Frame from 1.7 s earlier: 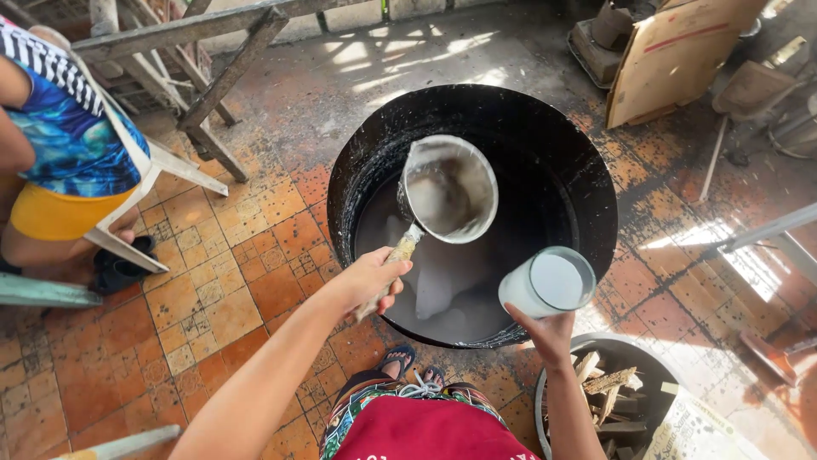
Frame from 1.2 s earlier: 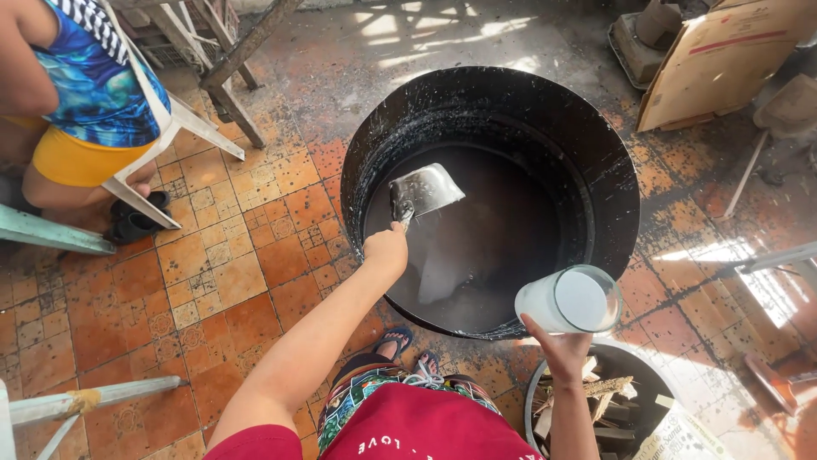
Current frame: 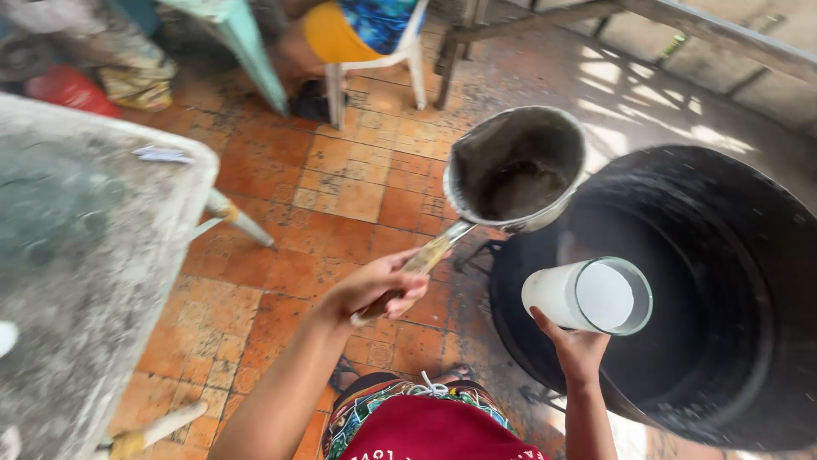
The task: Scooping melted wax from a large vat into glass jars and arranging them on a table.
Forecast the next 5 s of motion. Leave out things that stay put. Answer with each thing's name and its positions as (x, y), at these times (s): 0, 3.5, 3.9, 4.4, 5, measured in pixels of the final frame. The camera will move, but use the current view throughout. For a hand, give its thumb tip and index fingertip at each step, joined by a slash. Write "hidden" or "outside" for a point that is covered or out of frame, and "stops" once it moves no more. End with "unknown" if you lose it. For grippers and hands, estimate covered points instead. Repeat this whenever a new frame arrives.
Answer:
metal ladle pot with wooden handle: (516, 170) hidden hidden hidden (298, 208)
glass jar: (587, 296) (35, 263) stops
glass jar: hidden (16, 203) (91, 218) outside (461, 351)
right hand: (538, 310)/(585, 281) (29, 219)/(32, 216) (100, 251)/(93, 188) outside (442, 365)/(475, 337)

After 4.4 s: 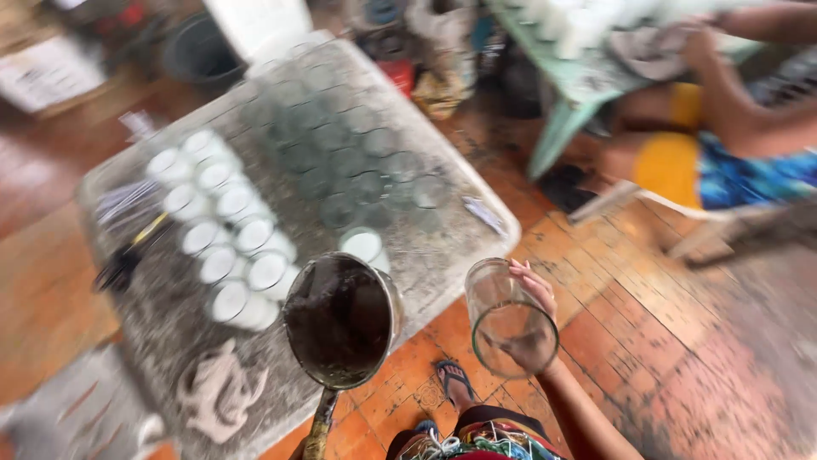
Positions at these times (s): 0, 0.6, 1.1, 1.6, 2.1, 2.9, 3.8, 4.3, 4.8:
metal ladle pot with wooden handle: hidden (696, 450) outside outside outside outside hidden outside outside
glass jar: (508, 319) outside outside outside outside outside outside outside outside
right hand: (478, 334)/(523, 276) outside outside outside outside outside outside outside outside

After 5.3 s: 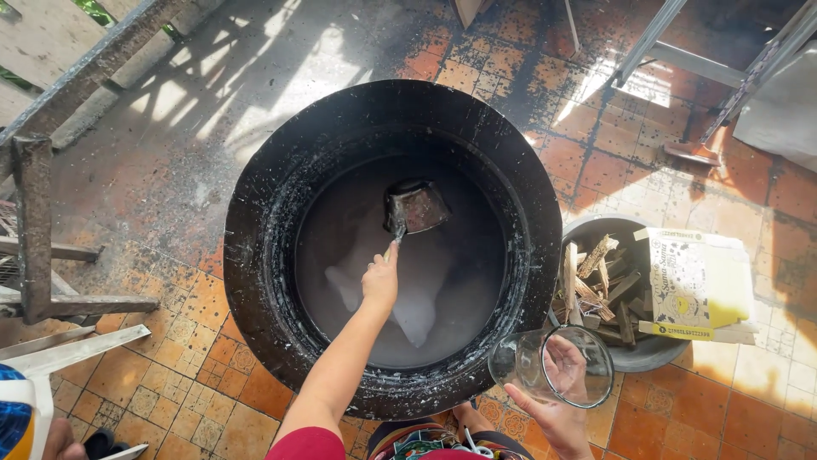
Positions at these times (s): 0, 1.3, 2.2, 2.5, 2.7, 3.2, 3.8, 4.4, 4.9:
metal ladle pot with wooden handle: (416, 207) (396, 277) (324, 356) (312, 366) (303, 368) (294, 371) (300, 370) (358, 345) (406, 319)
glass jar: (551, 365) (507, 316) (431, 326) (428, 323) (427, 324) (427, 323) (424, 323) (427, 316) (446, 318)
left hand: (381, 288)/(392, 244) outside/(332, 379) outside outside outside outside outside outside outside
right hand: (509, 387)/(552, 340) (471, 347)/(514, 294) (413, 365)/(428, 307) (412, 365)/(428, 302) (411, 368)/(430, 300) (414, 370)/(436, 293) (409, 370)/(431, 298) (414, 364)/(436, 289) (425, 358)/(449, 282)

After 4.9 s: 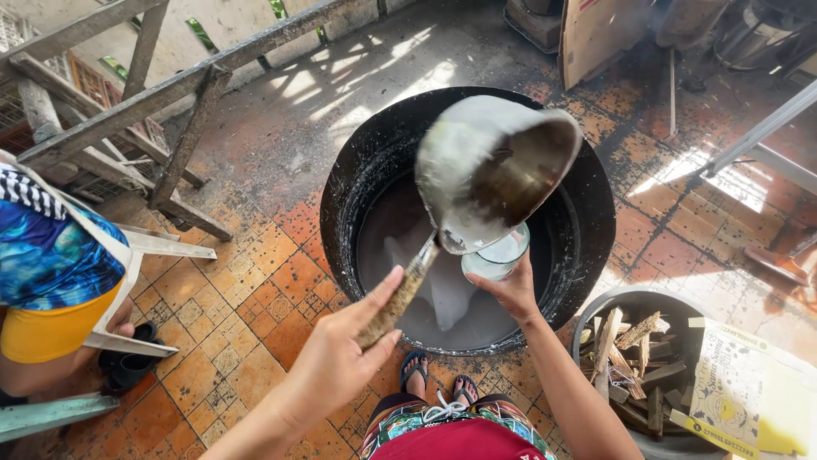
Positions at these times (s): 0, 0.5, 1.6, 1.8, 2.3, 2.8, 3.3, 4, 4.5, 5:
metal ladle pot with wooden handle: (493, 170) (457, 155) (452, 180) (440, 151) (421, 129) (429, 132) (436, 124) (447, 127) (452, 126) (465, 127)
glass jar: (497, 252) (543, 260) (533, 253) (514, 239) (482, 230) (475, 233) (475, 236) (479, 237) (481, 240) (496, 241)
left hand: (397, 342)/(395, 269) (418, 215)/(411, 199) (399, 265)/(395, 234) (386, 275)/(380, 233) (380, 310)/(362, 254) (388, 322)/(368, 267) (392, 318)/(368, 265) (397, 323)/(373, 270) (398, 325)/(376, 268) (399, 303)/(395, 247)
right hand: (470, 277)/(508, 226) (509, 283)/(554, 240) (500, 277)/(544, 238) (483, 267)/(523, 226) (456, 263)/(491, 216) (449, 264)/(480, 218) (451, 268)/(484, 218) (452, 267)/(488, 215) (453, 268)/(490, 216) (469, 271)/(503, 221)

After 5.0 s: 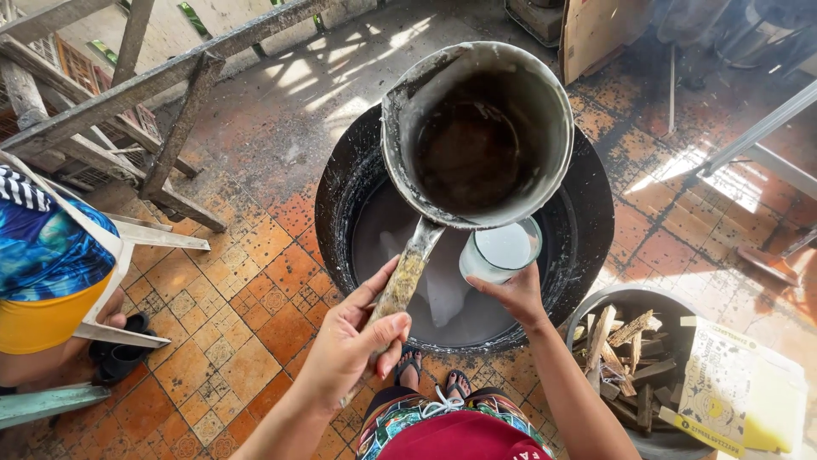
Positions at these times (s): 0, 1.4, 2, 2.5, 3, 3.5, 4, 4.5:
metal ladle pot with wooden handle: (476, 135) (483, 118) (482, 140) (500, 143) (511, 153) (446, 220) (418, 237) (421, 213)
glass jar: (500, 249) (538, 242) (507, 246) (513, 255) (520, 270) (541, 306) (555, 319) (527, 337)
left hand: (404, 321)/(398, 258) (419, 312)/(402, 251) (414, 347)/(396, 288) (417, 354)/(404, 284) (418, 324)/(422, 269) (428, 275)/(417, 257) (401, 303)/(406, 271) (389, 320)/(397, 281)
right hand: (473, 280)/(508, 228) (509, 275)/(550, 224) (479, 281)/(516, 225) (485, 287)/(522, 234) (493, 301)/(528, 251) (513, 335)/(550, 284) (523, 345)/(578, 297) (497, 384)/(526, 316)

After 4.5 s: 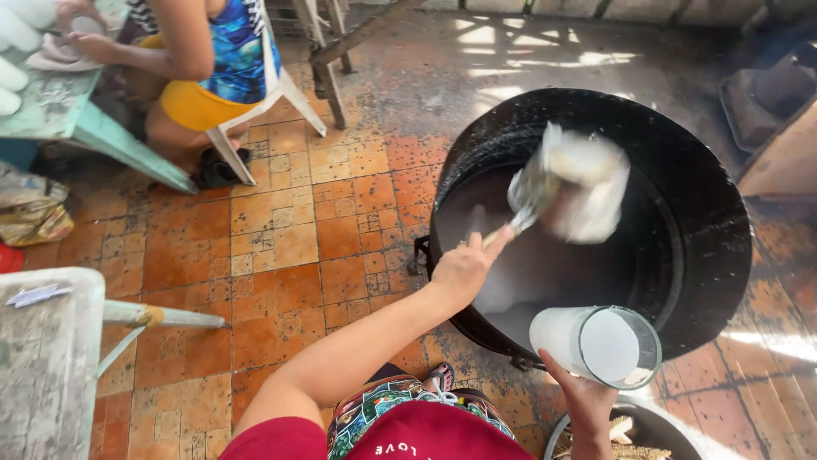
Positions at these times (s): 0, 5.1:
glass jar: (595, 345) outside
right hand: (540, 363)/(604, 329) outside

